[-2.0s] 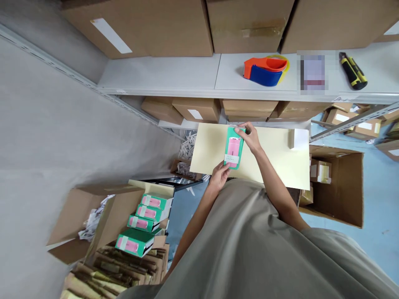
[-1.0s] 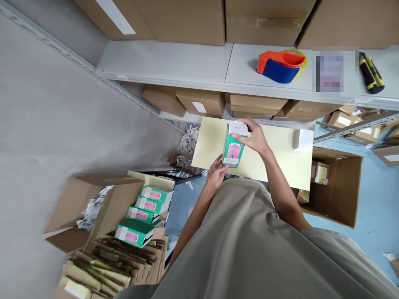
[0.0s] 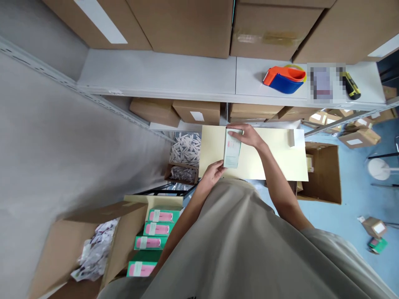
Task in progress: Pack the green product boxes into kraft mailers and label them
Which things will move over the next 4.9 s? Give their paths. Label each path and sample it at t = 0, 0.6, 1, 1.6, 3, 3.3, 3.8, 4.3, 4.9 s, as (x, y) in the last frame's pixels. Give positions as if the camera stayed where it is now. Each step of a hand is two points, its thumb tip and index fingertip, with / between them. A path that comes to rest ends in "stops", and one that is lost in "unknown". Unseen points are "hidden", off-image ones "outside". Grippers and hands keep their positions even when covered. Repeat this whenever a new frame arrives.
green product box with pink picture: (233, 149) (215, 142) (211, 143) (212, 141) stops
small kraft mailer box: hidden hidden hidden hidden outside outside outside (215, 242) (267, 152)
left hand: (225, 161)/(222, 160) (210, 158)/(208, 154) (204, 150)/(205, 150) (199, 153)/(200, 155) outside outside outside (189, 210)/(188, 205) (234, 154)/(235, 154)
right hand: (228, 133)/(225, 130) (224, 133)/(221, 129) (212, 135)/(213, 129) (210, 141)/(207, 140) outside outside outside/(142, 297) (240, 174)/(238, 162) (268, 159)/(266, 153)

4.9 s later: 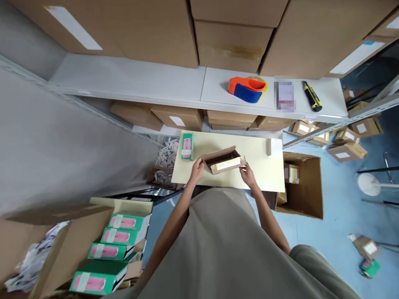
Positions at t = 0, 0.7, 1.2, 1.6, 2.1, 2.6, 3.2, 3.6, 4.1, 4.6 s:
small kraft mailer box: (223, 160) (223, 158) (223, 158) (215, 156) stops
orange and blue tape dispenser: (247, 89) (247, 89) (247, 89) (247, 89) (246, 88) (227, 149) (215, 169) (218, 173) (222, 173) (229, 163)
left hand: (205, 161)/(206, 161) (211, 164)/(209, 157) (209, 161)/(209, 160) (212, 149)/(212, 145) (234, 114)/(237, 108) (221, 162)/(220, 162) (202, 161)/(202, 158) (206, 165)/(207, 161) (209, 168)/(209, 168) (199, 159)/(199, 161)
right hand: (240, 168)/(239, 162) (240, 159)/(239, 155) (237, 159)/(236, 157) (243, 138)/(244, 133) (243, 97)/(246, 88) (224, 156)/(222, 153) (216, 177)/(218, 173) (222, 181)/(224, 174) (226, 179)/(225, 170) (225, 166)/(235, 165)

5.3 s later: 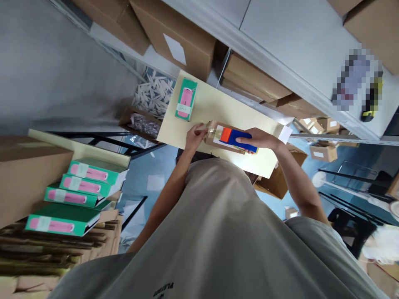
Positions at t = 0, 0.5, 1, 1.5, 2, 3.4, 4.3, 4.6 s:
small kraft mailer box: (226, 137) (231, 141) (233, 139) (234, 140) (230, 140) (227, 141) (233, 136) (228, 134)
orange and blue tape dispenser: (237, 139) (241, 142) (287, 156) (261, 151) hidden (312, 46) (313, 53) (313, 53)
left hand: (209, 126)/(203, 125) (221, 150)/(224, 118) (216, 150)/(224, 119) (216, 151)/(225, 119) (220, 151)/(223, 119) (227, 125)/(224, 102) (213, 136)/(211, 137) (207, 146)/(208, 142)
right hand: (234, 142)/(238, 144) (233, 145)/(239, 148) (277, 157)/(287, 162) (254, 153)/(262, 151) unknown

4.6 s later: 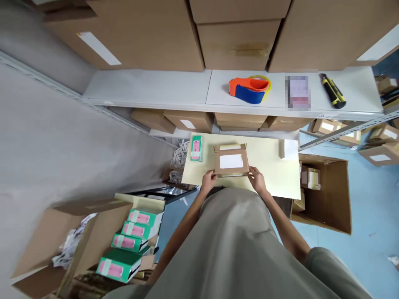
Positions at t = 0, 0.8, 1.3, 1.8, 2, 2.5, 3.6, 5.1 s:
small kraft mailer box: (231, 160) (235, 163) (230, 169) (182, 196) (141, 231) (107, 255) (74, 280) (91, 263)
clear plastic padding piece: hidden hidden hidden hidden hidden hidden (37, 273) (101, 252)
left hand: (218, 175)/(219, 172) (216, 165)/(215, 163) (219, 173)/(215, 164) (177, 209)/(160, 198) (148, 244)/(125, 241) (121, 264)/(105, 265) (92, 282)/(68, 289) (103, 268)/(97, 264)
right hand: (248, 174)/(245, 167) (250, 164)/(248, 163) (242, 165)/(247, 168) (189, 173)/(203, 180) (143, 201)/(163, 202) (101, 229)/(119, 229) (41, 268)/(50, 263) (103, 243)/(106, 245)

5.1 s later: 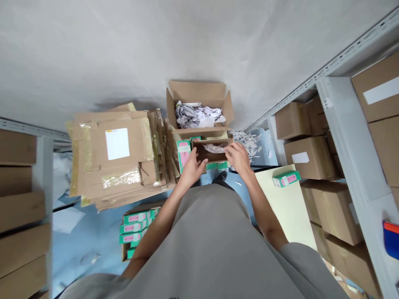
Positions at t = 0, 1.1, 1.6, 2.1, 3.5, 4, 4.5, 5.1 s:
green product box with pink picture: (286, 179) (286, 179) (286, 179) (286, 179) (314, 198) (313, 220) (304, 219) (301, 219)
small kraft mailer box: (212, 150) (217, 156) (264, 190) (300, 218) (297, 218) (303, 227) (306, 228) (308, 229)
clear plastic padding piece: (214, 149) (214, 155) (261, 188) (297, 213) (296, 213) hidden hidden hidden
left hand: (207, 159)/(198, 146) (204, 163)/(202, 156) (249, 180)/(250, 178) (289, 199)/(291, 202) (307, 204)/(310, 192) (305, 215)/(312, 210) (297, 210)/(306, 209) (292, 209)/(303, 211)
right hand: (226, 151)/(222, 152) (236, 162)/(233, 168) (275, 206)/(267, 214) (311, 239)/(297, 234) (294, 228)/(304, 219) (310, 239)/(309, 235) unknown

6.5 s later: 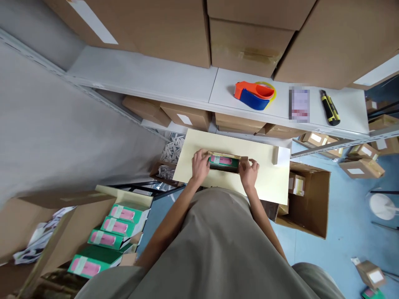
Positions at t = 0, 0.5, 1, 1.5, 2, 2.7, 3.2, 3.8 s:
green product box with pink picture: (224, 162) (194, 172) (43, 271) outside outside stops
small kraft mailer box: (224, 163) (206, 167) (109, 226) (81, 256) (71, 261) (72, 260) (94, 245) (63, 265)
whitish plastic padding piece: hidden hidden (71, 224) (71, 224) (63, 229) (49, 238) (119, 228) (111, 233)
left hand: (209, 162)/(213, 157) (192, 176)/(190, 164) (100, 249)/(87, 245) (64, 285)/(60, 280) unknown
right hand: (241, 165)/(240, 162) (223, 167)/(220, 159) (124, 209)/(123, 198) (95, 235)/(97, 225) (73, 244)/(79, 233) (79, 242)/(82, 238) (108, 239)/(95, 236) (29, 256)/(33, 254)

